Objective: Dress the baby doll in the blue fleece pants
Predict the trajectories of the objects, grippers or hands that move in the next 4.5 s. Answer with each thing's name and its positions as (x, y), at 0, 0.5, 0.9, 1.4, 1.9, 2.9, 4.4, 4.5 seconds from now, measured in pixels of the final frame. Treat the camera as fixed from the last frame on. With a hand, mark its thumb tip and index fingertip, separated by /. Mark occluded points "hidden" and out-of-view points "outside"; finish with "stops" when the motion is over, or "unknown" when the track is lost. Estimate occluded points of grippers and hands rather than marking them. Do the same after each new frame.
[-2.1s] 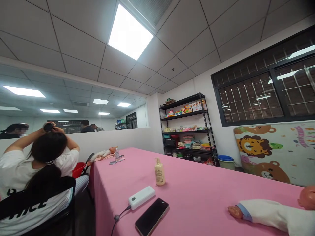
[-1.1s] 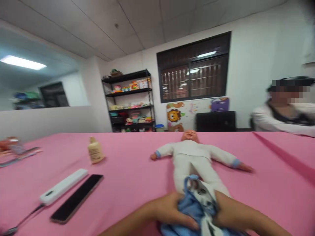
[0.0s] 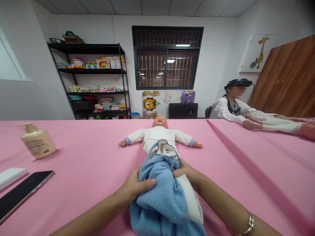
blue fleece overall pants: (162, 190) (158, 183) (159, 180) (157, 182) (159, 179) (164, 162) (155, 200) (157, 199)
left hand: (157, 179)/(160, 169) (145, 158)/(146, 153) (144, 156)/(147, 153) (145, 156)/(148, 154) (142, 156)/(137, 154) unknown
right hand: (170, 178)/(161, 162) (162, 191)/(153, 172) (159, 170)/(156, 155) (157, 181)/(154, 155) (164, 162)/(163, 159) (182, 139)/(178, 139) unknown

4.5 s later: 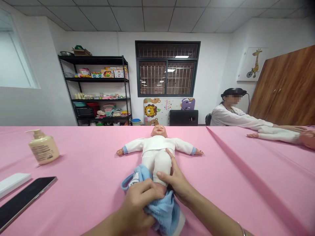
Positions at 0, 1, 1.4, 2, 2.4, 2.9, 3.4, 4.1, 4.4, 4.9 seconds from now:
baby doll in white clothes: (158, 148) (158, 150) (158, 150) (161, 149) (158, 152) (159, 153) (158, 152) (159, 156) stops
blue fleece overall pants: (157, 205) (162, 181) (161, 179) (160, 172) (160, 178) (162, 176) (165, 177) (161, 189) stops
left hand: (155, 202)/(165, 201) (167, 185)/(163, 165) (156, 174)/(159, 171) (147, 157)/(147, 152) (150, 156)/(151, 152) (147, 159)/(150, 160) (146, 157)/(143, 162) (146, 156)/(148, 156) (149, 155)/(150, 150) (149, 156)/(146, 148)
right hand: (158, 172)/(168, 150) (169, 161)/(166, 158) (170, 162)/(166, 163) (177, 161)/(174, 156) (174, 157)/(172, 159) (181, 153)/(179, 156) unknown

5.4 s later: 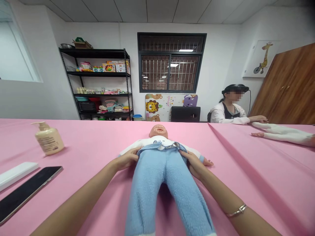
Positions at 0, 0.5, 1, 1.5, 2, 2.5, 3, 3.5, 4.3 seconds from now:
baby doll in white clothes: (159, 148) (162, 149) (163, 153) (163, 153) (165, 154) (166, 155) (164, 157) (156, 155) (160, 156)
blue fleece overall pants: (164, 174) (167, 177) (170, 180) (167, 182) (173, 173) (164, 181) (165, 180) (163, 179) (171, 183)
left hand: (142, 162)/(152, 150) (146, 161)/(146, 163) (141, 148)/(139, 143) (154, 156)/(151, 147) (151, 158)/(150, 148) (150, 160)/(153, 147) (148, 159)/(149, 157) (113, 137)/(115, 137) (116, 147)/(115, 145)
right hand: (179, 151)/(174, 149) (179, 149)/(175, 148) (185, 149)/(186, 146) (164, 146)/(162, 139) unknown

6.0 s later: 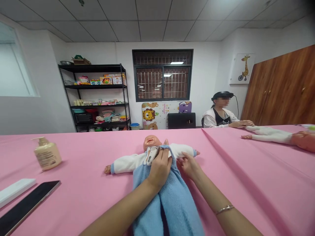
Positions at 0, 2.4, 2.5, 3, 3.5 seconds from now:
baby doll in white clothes: (154, 164) (161, 164) (161, 162) (159, 161) (159, 161)
blue fleece overall pants: (165, 195) (166, 189) (163, 187) (160, 184) (159, 185)
left hand: (169, 156)/(171, 146) (156, 147)/(150, 142) (153, 146)/(149, 141) (144, 158)/(139, 166) (142, 155)/(140, 162)

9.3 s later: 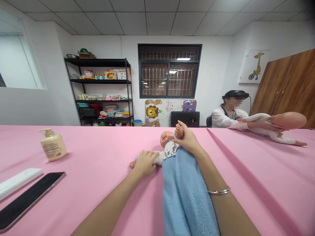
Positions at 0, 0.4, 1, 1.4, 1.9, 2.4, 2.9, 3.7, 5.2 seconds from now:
baby doll in white clothes: (174, 157) (159, 153) stops
blue fleece overall pants: (183, 185) (165, 177) (166, 177) (166, 177) (166, 177) (169, 175) (166, 174) stops
left hand: (155, 163)/(161, 154) (130, 153)/(134, 145) (128, 156)/(129, 146) (136, 155)/(139, 151) (143, 159)/(145, 158) (144, 159)/(145, 158) (144, 159)/(146, 159) (144, 160)/(146, 160) (142, 168)/(146, 167)

